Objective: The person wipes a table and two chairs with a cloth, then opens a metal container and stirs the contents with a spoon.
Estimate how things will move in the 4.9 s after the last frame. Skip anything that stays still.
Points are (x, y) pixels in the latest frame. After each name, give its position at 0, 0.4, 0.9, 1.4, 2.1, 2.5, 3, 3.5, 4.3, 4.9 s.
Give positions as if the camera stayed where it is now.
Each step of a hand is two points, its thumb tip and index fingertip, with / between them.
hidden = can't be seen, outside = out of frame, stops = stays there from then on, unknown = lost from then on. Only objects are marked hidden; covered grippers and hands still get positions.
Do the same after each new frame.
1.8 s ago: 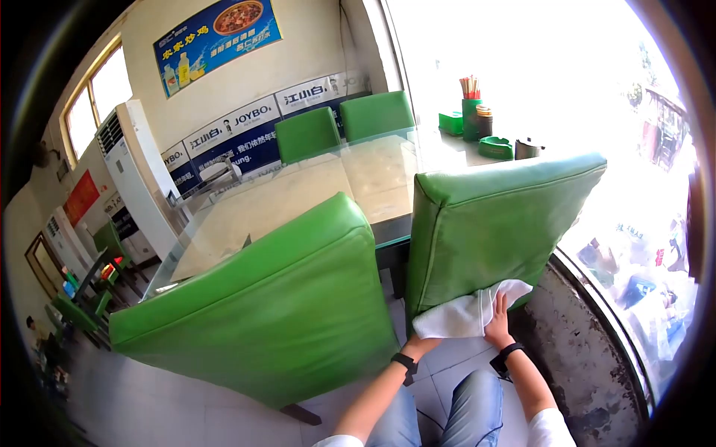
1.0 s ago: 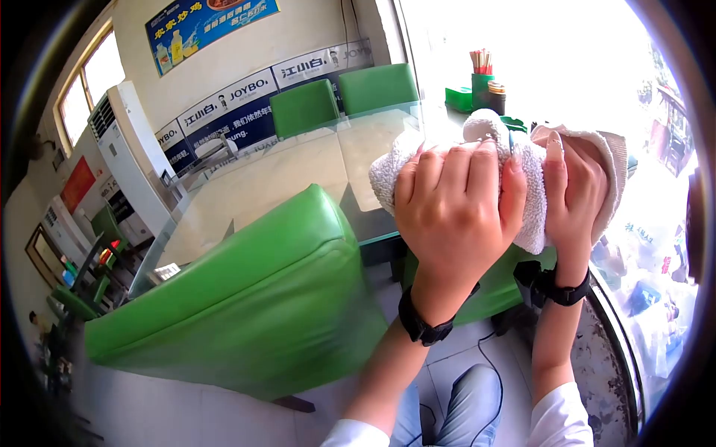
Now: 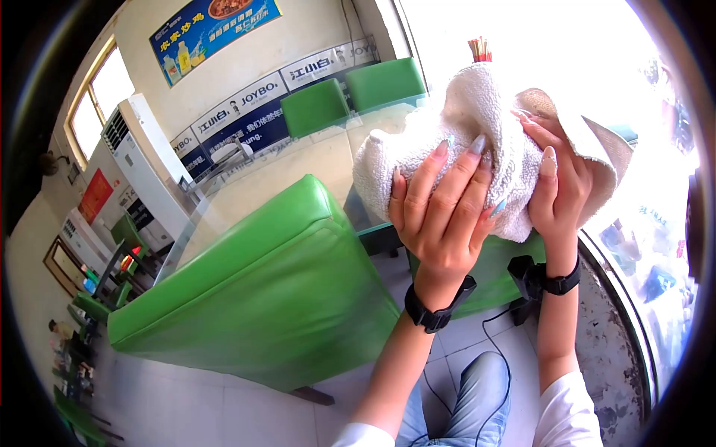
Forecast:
white cloth: (492, 154) (480, 281) (489, 235) (480, 174) (499, 290) (564, 125) (584, 124) (580, 129) (577, 212) (555, 219)
left hand: (498, 205)/(481, 163) (465, 293)/(459, 266) (495, 267)/(485, 229) (495, 222)/(490, 190) (475, 308)/(484, 291) (577, 147)/(564, 115) (604, 127)/(576, 122) (608, 148)/(589, 124) (563, 234)/(578, 216) (529, 262)/(534, 237)
right hand: (541, 152)/(525, 125) (497, 261)/(508, 234) (505, 228)/(521, 193) (534, 185)/(543, 137) (510, 291)/(516, 272) (600, 137)/(589, 109) (598, 91)/(598, 107) (623, 104)/(608, 107) (571, 222)/(588, 207) (553, 195)/(578, 171)

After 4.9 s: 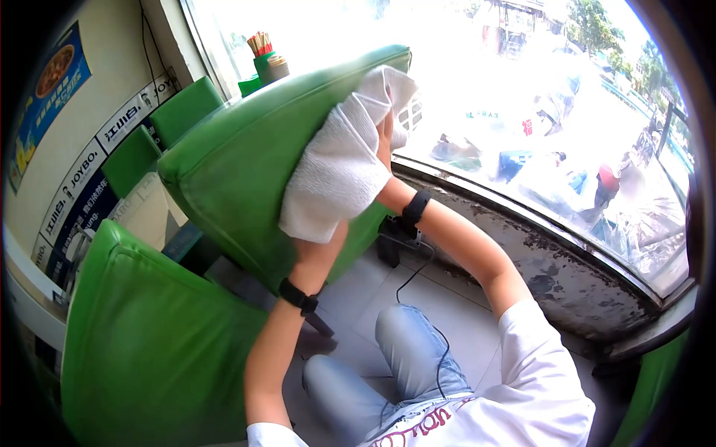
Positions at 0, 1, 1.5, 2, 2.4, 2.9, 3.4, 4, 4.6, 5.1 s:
white cloth: (345, 156) (272, 112) (248, 111) (305, 150) (374, 184) (431, 181) (506, 257) (509, 324) (490, 351) (457, 343)
green padded chair: (274, 173) (274, 173) (274, 173) (274, 173) (274, 173) (274, 173) (274, 173) (461, 199) (455, 274) (452, 301)
left hand: (341, 205)/(333, 182) (179, 119)/(184, 125) (176, 138)/(187, 127) (277, 268)/(270, 233) (332, 322)/(331, 273) (549, 307)/(420, 219) (567, 396)/(493, 334) (537, 382)/(500, 357) (533, 372)/(490, 363) (501, 342)/(459, 335)
right hand: (331, 137)/(347, 105) (258, 73)/(281, 91) (277, 89)/(291, 89) (352, 108)/(345, 125) (422, 164)/(428, 168) (475, 181)/(459, 192) (583, 277)/(531, 239) (548, 287)/(513, 284) (513, 346)/(483, 335) (483, 340)/(461, 332)

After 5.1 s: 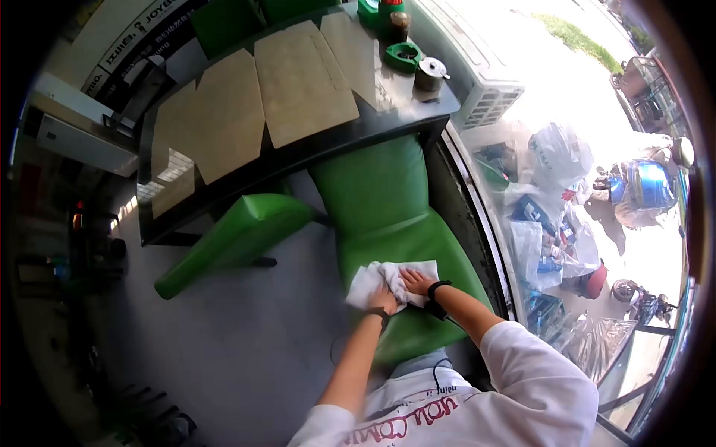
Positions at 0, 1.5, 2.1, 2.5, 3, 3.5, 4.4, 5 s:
white cloth: (390, 283) (390, 257) (390, 257) (390, 257) (390, 329) (390, 325) (379, 296) (380, 248)
green padded chair: (403, 263) (412, 330) (405, 332) (409, 335) (402, 289) (402, 286) (406, 290) (426, 332)
left hand: (405, 302)/(394, 280) (388, 248)/(383, 248) (388, 246)/(382, 247) (390, 248)/(381, 245) (383, 347)/(384, 329) (367, 342)/(382, 336) (362, 313)/(372, 307) (361, 240)/(359, 241)
right hand: (404, 292)/(400, 278) (393, 258)/(396, 244) (394, 257)/(396, 244) (388, 258)/(393, 241) (414, 356)/(403, 339) (412, 344)/(393, 337) (399, 298)/(387, 298) (393, 237)/(384, 233)

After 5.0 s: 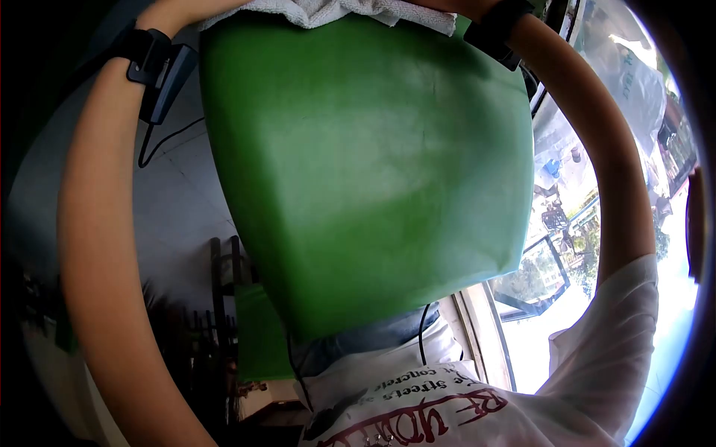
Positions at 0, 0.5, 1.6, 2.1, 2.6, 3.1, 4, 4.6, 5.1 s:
white cloth: (330, 11) (417, 247) (460, 17) outside outside (321, 101) outside hidden hidden
green padded chair: (364, 162) (385, 123) (421, 146) (400, 149) (380, 153) (428, 138) (618, 323) hidden hidden
left hand: outside (362, 341)/(413, 312) (437, 60)/(455, 17) unknown
right hand: outside (479, 279)/(463, 276) (507, 54)/(503, 15) unknown

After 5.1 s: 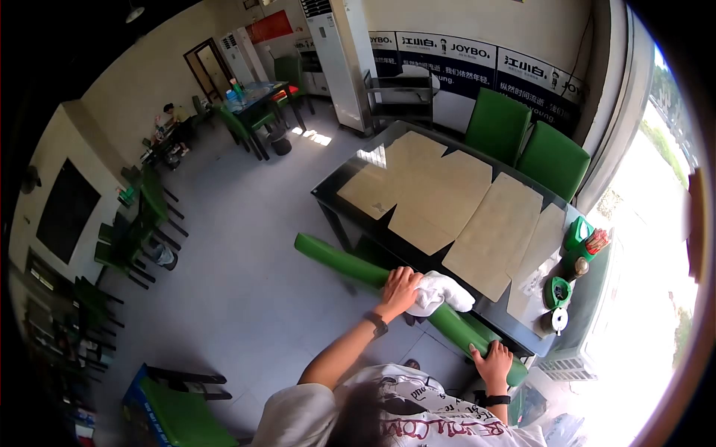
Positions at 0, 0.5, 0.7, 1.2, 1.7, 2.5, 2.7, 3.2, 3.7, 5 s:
white cloth: (440, 294) (404, 275) (402, 276) (400, 278) (397, 278) (339, 267) stops
green padded chair: (470, 339) (473, 343) (476, 342) (459, 365) (441, 383) (444, 374) (441, 372) (400, 405) (359, 438) (456, 390)
left hand: (416, 288)/(419, 277) (388, 267)/(381, 264) (390, 268)/(383, 266) (393, 272)/(384, 268) (389, 275)/(384, 269) (323, 256)/(323, 251) (321, 257)/(322, 252) (323, 260)/(323, 255) (329, 260)/(329, 251) (327, 254)/(328, 254)
right hand: (471, 350)/(491, 345) (460, 354)/(475, 327) (460, 353)/(474, 329) (426, 393)/(437, 376) (397, 410)/(409, 393) (421, 407)/(426, 388) (407, 395)/(416, 377) (358, 437)/(366, 422) outside (357, 380)/(370, 379)

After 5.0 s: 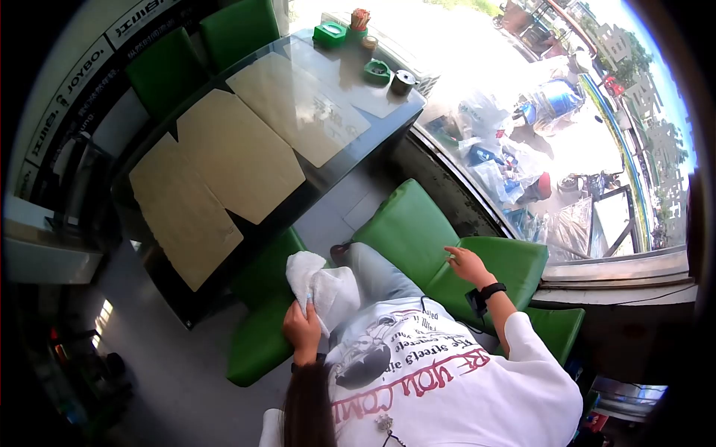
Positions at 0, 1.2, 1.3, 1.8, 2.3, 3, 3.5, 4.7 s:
white cloth: (322, 291) (318, 127) (318, 127) (326, 123) (379, 129) (369, 123) (370, 119) (333, 114)
small metal pot with hinged lid: (402, 83) (402, 83) (402, 83) (402, 83) (402, 83) (402, 83) (402, 83) (385, 87)
left hand: (310, 301)/(304, 302) (300, 162)/(291, 157) (301, 159)/(293, 157) (294, 135)/(287, 131) (350, 153)/(345, 140) (345, 143)/(333, 131) (351, 143)/(339, 132) (320, 96)/(318, 81)
right hand: (449, 261)/(445, 250) (322, 140)/(301, 127) (322, 138)/(301, 126) (347, 146)/(330, 138) (389, 153)/(378, 137) (368, 131)/(361, 116) (373, 130)/(368, 118) (388, 95)/(380, 71)

